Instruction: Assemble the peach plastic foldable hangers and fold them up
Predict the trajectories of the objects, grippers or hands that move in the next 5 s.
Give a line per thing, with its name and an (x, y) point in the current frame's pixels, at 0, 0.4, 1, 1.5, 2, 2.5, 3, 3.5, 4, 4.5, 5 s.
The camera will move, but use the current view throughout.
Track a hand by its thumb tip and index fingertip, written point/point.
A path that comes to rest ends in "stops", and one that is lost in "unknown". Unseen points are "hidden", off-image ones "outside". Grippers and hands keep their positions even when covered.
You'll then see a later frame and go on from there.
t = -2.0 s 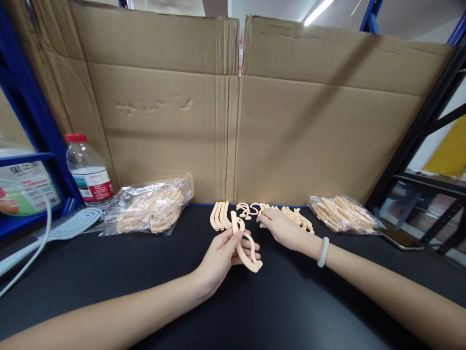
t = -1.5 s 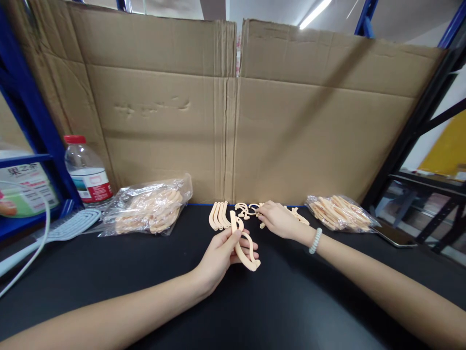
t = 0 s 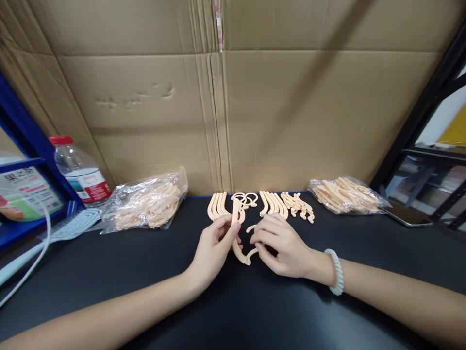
peach curved hanger arm: (235, 238) (233, 239) (230, 239) (224, 254) (224, 257) (222, 254) (230, 238) (231, 236) (230, 240) (233, 233) (229, 234)
peach hanger hook: (255, 236) (256, 240) (248, 261) (237, 271) (242, 272) (237, 253) (250, 230) (252, 225) (246, 224) (272, 221) (274, 223)
peach notched hanger extension: (240, 219) (243, 226) (264, 242) (272, 258) (272, 260) (270, 237) (296, 186) (297, 197) hidden hidden hidden
left hand: (244, 224)/(243, 225) (245, 225)/(246, 223) (243, 231)/(246, 221) (243, 241)/(237, 247) (242, 238)/(236, 249) (242, 226)/(238, 246) (240, 217)/(233, 223) (239, 216)/(235, 221) (239, 217)/(235, 222) (229, 219)/(216, 194) (247, 243)/(249, 248)
right hand: (259, 244)/(252, 247) (256, 232)/(246, 220) (256, 223)/(253, 229) (249, 237)/(253, 250) (250, 237)/(256, 253) (264, 215)/(263, 228) (293, 187)/(289, 191) (302, 191)/(291, 198) (254, 249)/(249, 246) (254, 244)/(255, 241) (255, 249)/(261, 247)

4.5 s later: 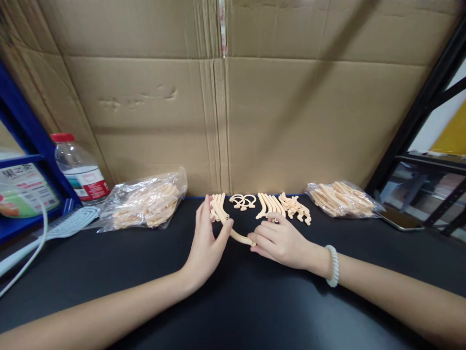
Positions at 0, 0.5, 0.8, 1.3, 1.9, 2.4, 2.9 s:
peach curved hanger arm: (232, 232) (227, 233) (225, 240) (225, 239) (202, 208) (205, 209) (209, 207)
peach hanger hook: (269, 222) (272, 223) (269, 222) (266, 224) (262, 228) (254, 214) (248, 198)
left hand: (228, 219)/(216, 194) (245, 243)/(247, 248) (245, 247)/(244, 258) (247, 249)/(247, 262) (201, 219)/(218, 213) (220, 220)/(224, 210) (223, 226)/(233, 215)
right hand: (252, 244)/(253, 241) (253, 248)/(258, 247) (251, 256)/(259, 251) (253, 252)/(256, 256) (256, 232)/(255, 237) (252, 215)/(248, 219) (246, 197)/(242, 198)

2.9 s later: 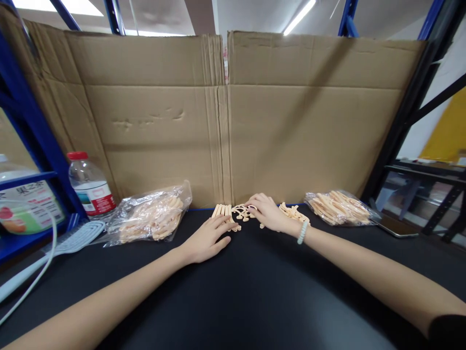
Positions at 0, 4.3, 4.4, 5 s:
right hand: (249, 208)/(245, 208) (279, 208)/(273, 209) (266, 208)/(262, 208) (244, 215)/(243, 216)

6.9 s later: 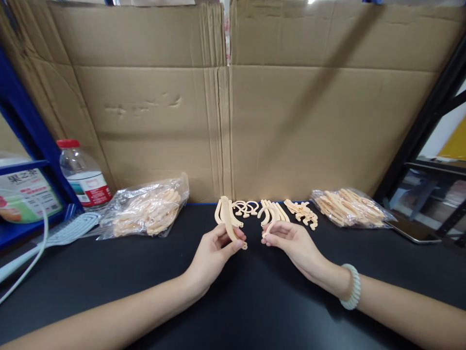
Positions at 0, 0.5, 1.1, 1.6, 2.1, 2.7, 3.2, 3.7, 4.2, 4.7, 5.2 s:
peach curved hanger arm: (229, 225) (226, 244) (232, 247) (230, 250) (232, 248) (235, 239) (232, 237) (223, 229) (226, 228) (225, 229) (227, 233)
peach hanger hook: (271, 217) (275, 227) (267, 221) (266, 223) (268, 226) (266, 225) (263, 225) (251, 218) (248, 217) (246, 218) (249, 228)
peach curved hanger arm: hidden (285, 215) (285, 215) (285, 215) (285, 215) (285, 215) (285, 215) (283, 216) (286, 215) (265, 205) (267, 215)
left hand: (247, 241)/(242, 235) (250, 248)/(249, 249) (255, 255)/(250, 257) (256, 257)/(250, 261) (259, 261)/(249, 262) (259, 255)/(250, 246) (257, 250)/(257, 244) (253, 242)/(247, 240) (254, 241)/(246, 239) (255, 243)/(247, 241) (256, 249)/(250, 248)
right hand: (263, 239)/(265, 230) (261, 244)/(262, 244) (258, 243)/(260, 248) (257, 247)/(263, 251) (257, 249)/(264, 252) (258, 248)/(258, 251) (265, 231)/(262, 230) (283, 222)/(280, 224) (285, 219)/(285, 223) (279, 210)/(273, 210) (268, 236)/(266, 230)

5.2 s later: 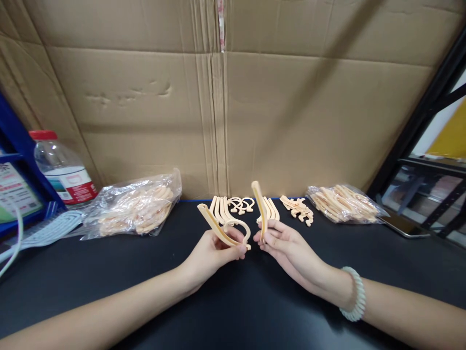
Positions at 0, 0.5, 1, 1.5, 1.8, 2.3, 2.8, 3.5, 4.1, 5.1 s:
peach curved hanger arm: (220, 232) (222, 237) (221, 235) (221, 238) (221, 237) (221, 235) (223, 231) (231, 240) (229, 238) (229, 236)
peach hanger hook: (244, 227) (239, 236) (239, 237) (238, 241) (238, 239) (242, 236) (246, 221) (253, 217) (253, 216) (251, 213)
peach curved hanger arm: (263, 213) (271, 225) (271, 226) (269, 231) (268, 233) (269, 236) (274, 228) (280, 236) (277, 237) (275, 233)
left hand: (251, 249)/(244, 247) (256, 256)/(252, 254) (256, 259)/(250, 257) (255, 263)/(249, 258) (254, 262)/(249, 259) (252, 260)/(245, 256) (251, 247)/(242, 245) (217, 236)/(213, 233) (218, 240)/(208, 238) (218, 238)/(205, 236)
right hand: (264, 234)/(261, 228) (256, 248)/(255, 243) (256, 250)/(254, 246) (254, 254)/(252, 250) (253, 255)/(252, 251) (252, 263)/(250, 255) (254, 251)/(259, 245) (289, 238)/(290, 232) (284, 238)/(291, 238) (286, 235)/(286, 236)

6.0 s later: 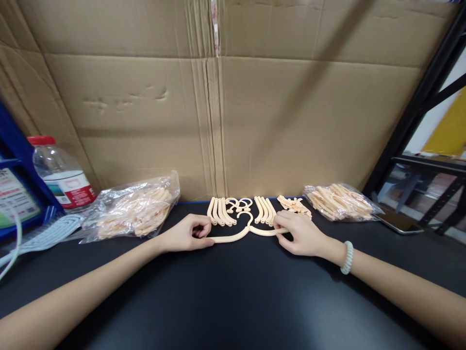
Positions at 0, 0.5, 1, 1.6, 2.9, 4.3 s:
peach curved hanger arm: (210, 211) (210, 211) (210, 211) (210, 211) (206, 215) (228, 247)
peach hanger hook: (246, 203) (246, 203) (246, 203) (246, 203) (242, 204) (254, 226)
left hand: (214, 241)/(198, 237) (213, 238)/(197, 236) (205, 218)/(199, 220) (205, 221)/(213, 216) (209, 223)/(214, 228) (238, 242)/(233, 248)
right hand: (281, 235)/(281, 234) (281, 235)/(279, 234) (284, 235)/(284, 237) (292, 211)/(292, 218) (246, 211)/(244, 211) (256, 231)/(253, 229)

